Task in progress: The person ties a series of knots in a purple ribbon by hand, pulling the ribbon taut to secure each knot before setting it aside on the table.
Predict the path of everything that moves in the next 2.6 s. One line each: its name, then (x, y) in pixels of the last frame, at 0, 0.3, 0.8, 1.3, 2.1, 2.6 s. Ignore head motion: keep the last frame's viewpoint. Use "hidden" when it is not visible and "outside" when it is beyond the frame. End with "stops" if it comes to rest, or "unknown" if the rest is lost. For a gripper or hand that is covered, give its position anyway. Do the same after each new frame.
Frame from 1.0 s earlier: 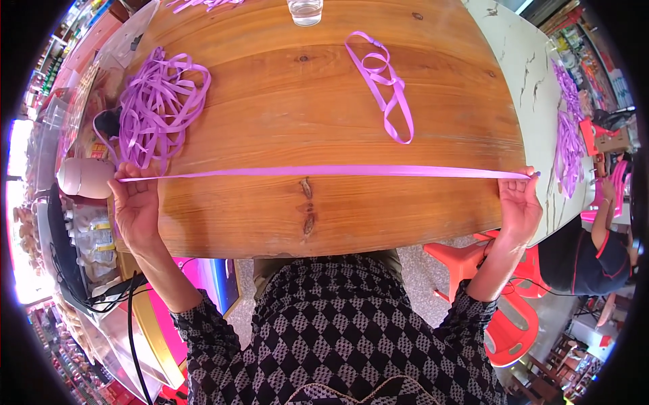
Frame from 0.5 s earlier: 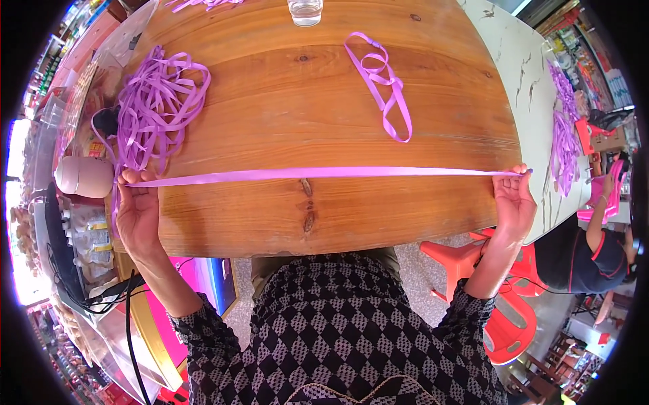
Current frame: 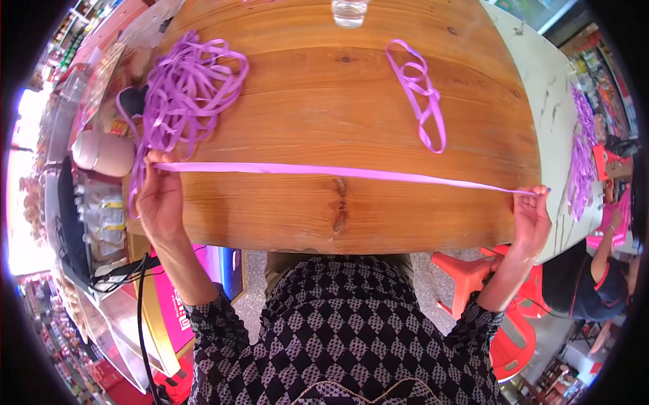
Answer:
long purple ribbon: (349, 172) (374, 174) (365, 177) (341, 172) (327, 173) (319, 183)

